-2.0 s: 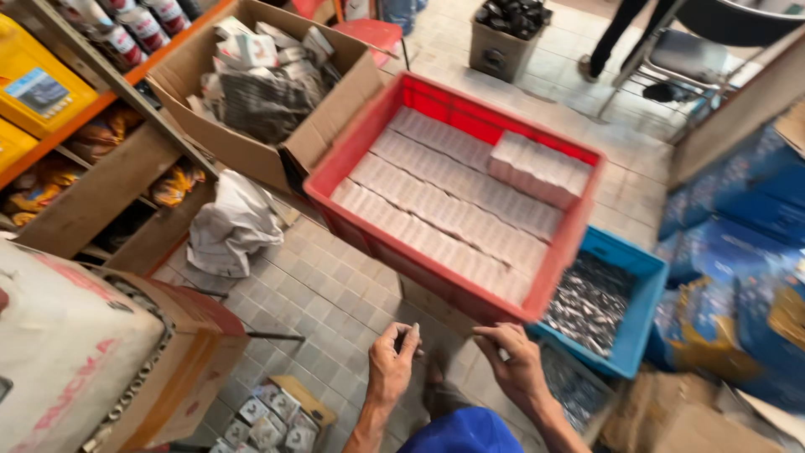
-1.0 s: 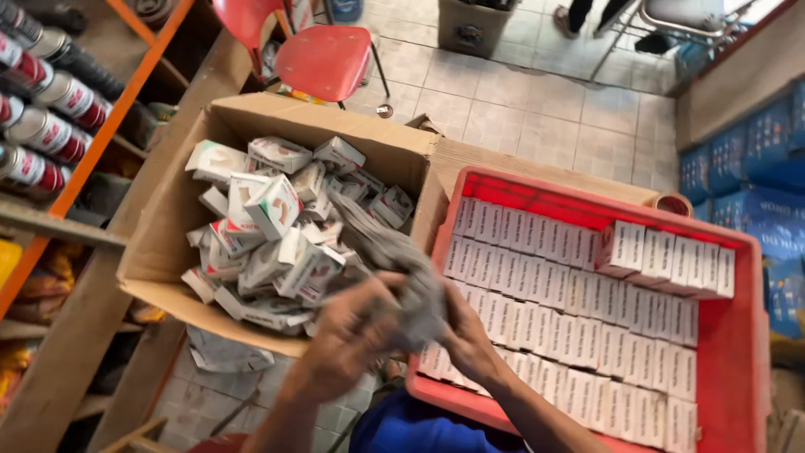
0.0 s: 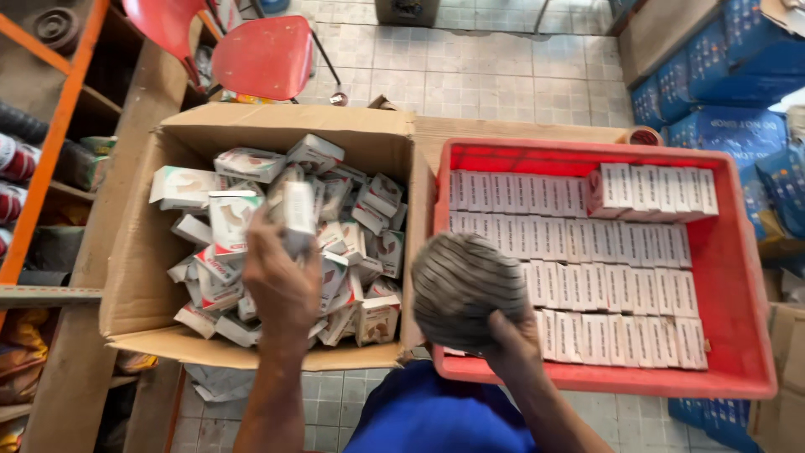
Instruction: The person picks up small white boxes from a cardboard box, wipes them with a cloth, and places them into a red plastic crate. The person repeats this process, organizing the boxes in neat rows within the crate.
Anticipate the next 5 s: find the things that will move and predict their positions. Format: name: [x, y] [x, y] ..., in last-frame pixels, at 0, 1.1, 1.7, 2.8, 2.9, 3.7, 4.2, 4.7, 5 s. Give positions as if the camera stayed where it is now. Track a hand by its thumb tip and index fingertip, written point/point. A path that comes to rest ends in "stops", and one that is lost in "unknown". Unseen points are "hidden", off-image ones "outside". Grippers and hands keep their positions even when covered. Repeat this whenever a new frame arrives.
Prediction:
gray checked cloth: [465, 289] [502, 306] [506, 306] [646, 297] [637, 299] [620, 314] [611, 309] [610, 310] [608, 298]
small white box: [297, 214] [483, 267] [489, 277] [610, 274] [605, 263] [587, 190] stops
left hand: [323, 246]/[289, 231] [443, 279]/[456, 277] [492, 279]/[502, 283] [604, 296]/[574, 268] [617, 276]/[563, 254] [580, 192]/[560, 190] [599, 207]/[563, 192] [588, 201]/[566, 197] [603, 260]/[589, 252]
right hand: [491, 320]/[495, 288] [492, 312]/[510, 299] [491, 320]/[492, 300] [612, 309]/[627, 283] [594, 313]/[624, 293] [592, 327]/[607, 304] [586, 323]/[596, 305] [580, 315]/[595, 300] [603, 302]/[593, 294]

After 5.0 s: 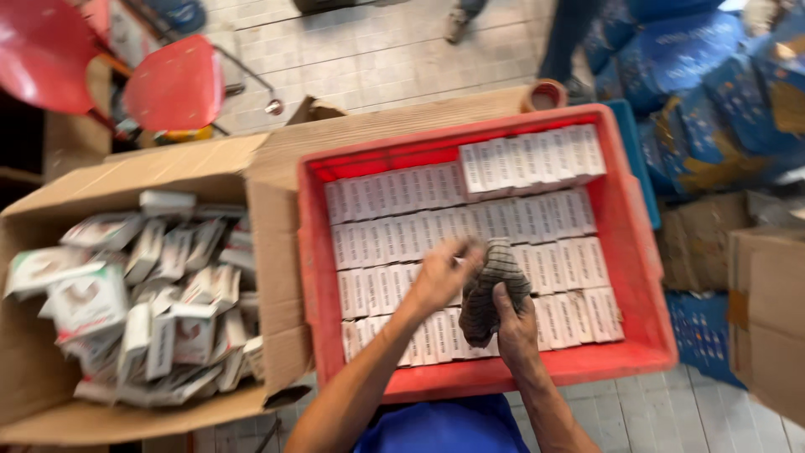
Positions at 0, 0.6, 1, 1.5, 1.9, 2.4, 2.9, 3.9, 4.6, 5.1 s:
gray checked cloth: [492, 289] [392, 315] [377, 333] [319, 296] [424, 308] [451, 286] [437, 306] [418, 311] [451, 312] [457, 338]
small white box: hidden hidden hidden [321, 275] [377, 293] [411, 309] [404, 296] [389, 270] [389, 301] [414, 233]
left hand: [478, 251]/[472, 241] [242, 239]/[223, 242] [275, 236]/[251, 234] [339, 341]/[318, 338] [386, 353]/[391, 345] [404, 360]/[406, 350] [395, 321]/[423, 298] [374, 274]/[414, 268] [398, 299]/[415, 310] [408, 223]/[406, 223]
right hand: [496, 290]/[488, 282] [393, 294]/[388, 295] [375, 315]/[372, 317] [327, 319]/[363, 257] [416, 298]/[410, 278] [437, 293]/[447, 268] [407, 348]/[421, 298] [405, 328]/[412, 299] [438, 319]/[459, 287] [474, 329]/[478, 306]

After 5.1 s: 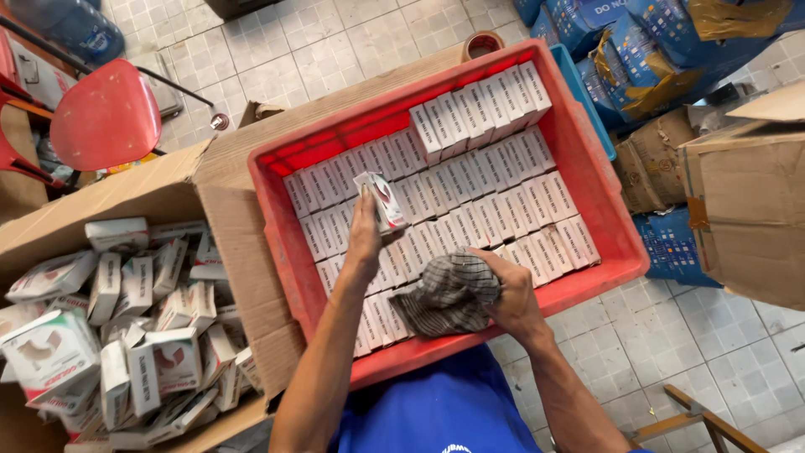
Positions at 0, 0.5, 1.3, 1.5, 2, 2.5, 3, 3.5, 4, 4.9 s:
gray checked cloth: [447, 294] [463, 277] [463, 278] [463, 275] [430, 261] [423, 258] [401, 266] [408, 233] [409, 251] [447, 257]
small white box: [381, 203] [410, 138] [410, 134] [407, 133] stops
small white box: [117, 234] [117, 234] [117, 234] [117, 234] [117, 234] [117, 234] [172, 248] [394, 281] [387, 277] [406, 287]
left hand: [371, 192]/[371, 197] [419, 137]/[407, 152] [419, 133]/[391, 143] [408, 141]/[391, 151] [401, 248]/[384, 273] [161, 246]/[67, 241] [187, 261]/[149, 248] [368, 263]/[397, 240] [406, 258]/[411, 230] [394, 268]/[417, 281]
right hand: [461, 281]/[459, 259] [472, 273]/[471, 250] [473, 269]/[470, 247] [487, 261]/[482, 241] [442, 247]/[433, 242] [435, 232]/[421, 228] [425, 260]/[408, 251] [392, 250]/[391, 221] [400, 282]/[401, 232] [456, 245]/[446, 222]

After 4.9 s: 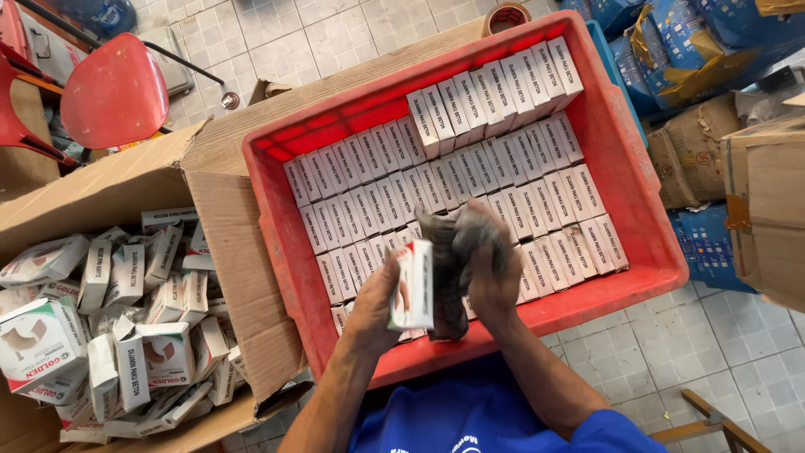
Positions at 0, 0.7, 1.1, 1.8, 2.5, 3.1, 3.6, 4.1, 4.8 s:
gray checked cloth: [458, 258] [434, 276] [445, 305] [435, 295] [441, 294] [442, 287] [445, 287] [449, 287] [442, 289]
small white box: [413, 284] [411, 290] [406, 315] [383, 165] [393, 133] hidden hidden hidden hidden
left hand: [401, 264]/[425, 279] [401, 279]/[443, 240] [396, 251]/[435, 309] [393, 166]/[378, 159] [401, 109]/[394, 130] [423, 125]/[378, 126] [500, 139]/[488, 83] [480, 129]/[485, 83] [418, 286]/[386, 305]
right hand: [469, 245]/[459, 218] [422, 310]/[433, 240] [430, 322]/[427, 270] [434, 296]/[441, 274] [440, 293]/[446, 272] [454, 279]/[460, 247] [455, 276]/[463, 244] [461, 273]/[466, 243] [478, 258]/[468, 282]

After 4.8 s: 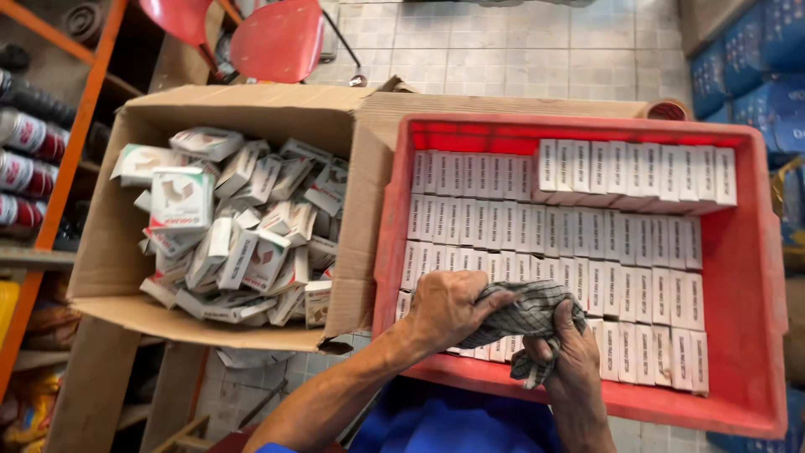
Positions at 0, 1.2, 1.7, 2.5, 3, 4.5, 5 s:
gray checked cloth: [526, 320] [463, 319] [499, 282] [523, 315] [518, 313] [529, 291] [530, 288]
small white box with green corner: [180, 199] [205, 192] [487, 257] [512, 292] [501, 296] [514, 322] [512, 326]
left hand: [513, 304]/[470, 308] [212, 186]/[187, 163] [465, 281]/[476, 258] [482, 268]/[498, 267] [509, 302]/[509, 280] [507, 309]/[523, 284] [509, 307]/[522, 290]
right hand: [569, 308]/[547, 326] [503, 294]/[481, 289] [485, 303]/[508, 272] [519, 301]/[557, 268] [487, 338]/[513, 311] [486, 340]/[517, 287] [485, 343]/[515, 291]

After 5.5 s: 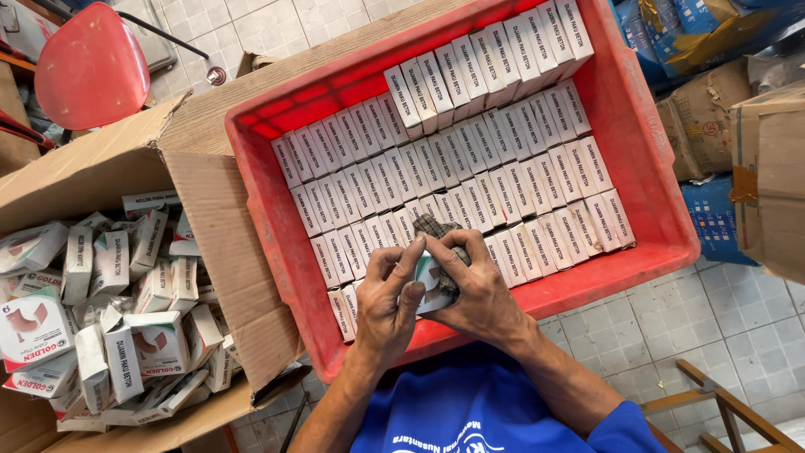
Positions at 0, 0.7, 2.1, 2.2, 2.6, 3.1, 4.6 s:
gray checked cloth: [434, 233] [440, 228] [444, 227] stops
left hand: [420, 291]/[421, 244] [403, 269]/[407, 249] [413, 299]/[395, 260] [415, 302]/[396, 268] [409, 297]/[393, 278] [397, 286]/[400, 268] [403, 290]/[404, 271]
right hand: [416, 304]/[423, 246] [407, 298]/[420, 239] [409, 297]/[408, 253] [410, 297]/[409, 253] [408, 297]/[407, 254] [410, 305]/[423, 249] [410, 300]/[423, 251]

